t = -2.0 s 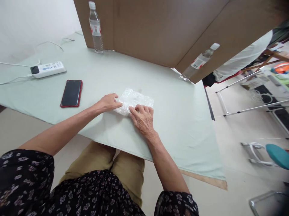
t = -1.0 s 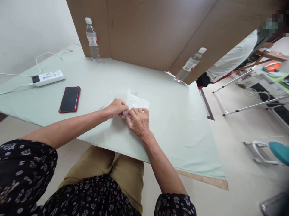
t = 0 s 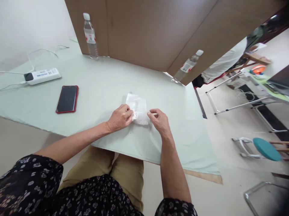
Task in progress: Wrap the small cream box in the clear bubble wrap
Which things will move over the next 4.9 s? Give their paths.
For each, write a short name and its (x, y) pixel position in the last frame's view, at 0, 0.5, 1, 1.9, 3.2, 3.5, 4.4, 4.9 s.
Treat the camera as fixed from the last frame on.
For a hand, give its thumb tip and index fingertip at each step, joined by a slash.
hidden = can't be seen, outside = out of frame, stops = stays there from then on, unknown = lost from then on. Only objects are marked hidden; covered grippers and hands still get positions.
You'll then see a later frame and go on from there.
clear bubble wrap: (138, 109) (139, 107) (135, 105) (133, 104) (132, 104) (132, 106) stops
left hand: (131, 114)/(132, 115) (130, 116)/(135, 114) (131, 115)/(134, 114) (132, 115)/(133, 115) (130, 114)/(136, 110) stops
right hand: (148, 112)/(149, 112) (139, 113)/(147, 107) (136, 110)/(144, 103) (134, 110)/(138, 103) (136, 110)/(135, 103) (138, 107)/(142, 104) (132, 102)/(133, 103) (132, 99)/(133, 100)

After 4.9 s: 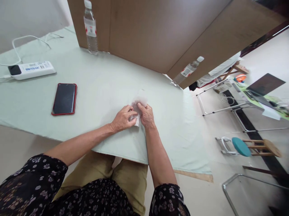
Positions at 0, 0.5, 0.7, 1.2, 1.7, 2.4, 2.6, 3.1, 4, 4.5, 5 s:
clear bubble wrap: (137, 110) (136, 114) (136, 121) (134, 123) (136, 117) (134, 115) (133, 115) (134, 116) (134, 119) (133, 120) (133, 117)
left hand: (135, 118)/(137, 115) (133, 118)/(133, 107) (134, 119)/(133, 114) (131, 120)/(133, 117) (131, 120)/(135, 116) (132, 115)/(129, 110) (132, 118)/(131, 113) (134, 123)/(134, 111) (130, 126)/(135, 119) (132, 123)/(134, 118) (133, 120)/(132, 102)
right hand: (137, 103)/(137, 103) (136, 114)/(133, 114) (135, 120)/(132, 117) (134, 124)/(131, 117) (136, 118)/(134, 114) (135, 117)/(136, 109) (136, 117)/(140, 108) (135, 121)/(138, 110) (139, 113)/(141, 109) (137, 112)/(136, 114) (136, 115)/(134, 112)

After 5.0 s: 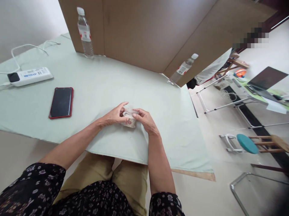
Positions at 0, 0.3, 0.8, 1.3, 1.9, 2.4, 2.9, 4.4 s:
clear bubble wrap: (129, 117) (129, 112) (129, 116) (127, 117) (125, 116) stops
small cream box: (129, 121) (129, 117) (129, 119) (127, 118) (125, 117) stops
left hand: (129, 119)/(128, 102) (129, 116)/(127, 102) (128, 117)/(130, 105) (127, 111)/(128, 110) (125, 111)/(126, 112) (124, 111)/(126, 111) (124, 111)/(125, 112) (124, 112)/(126, 108)
right hand: (132, 115)/(130, 111) (128, 118)/(131, 106) (130, 107)/(129, 108) (130, 111)/(127, 111) (126, 118)/(126, 114) (125, 117)/(126, 116) (125, 116)/(127, 114) (128, 115)/(126, 115)

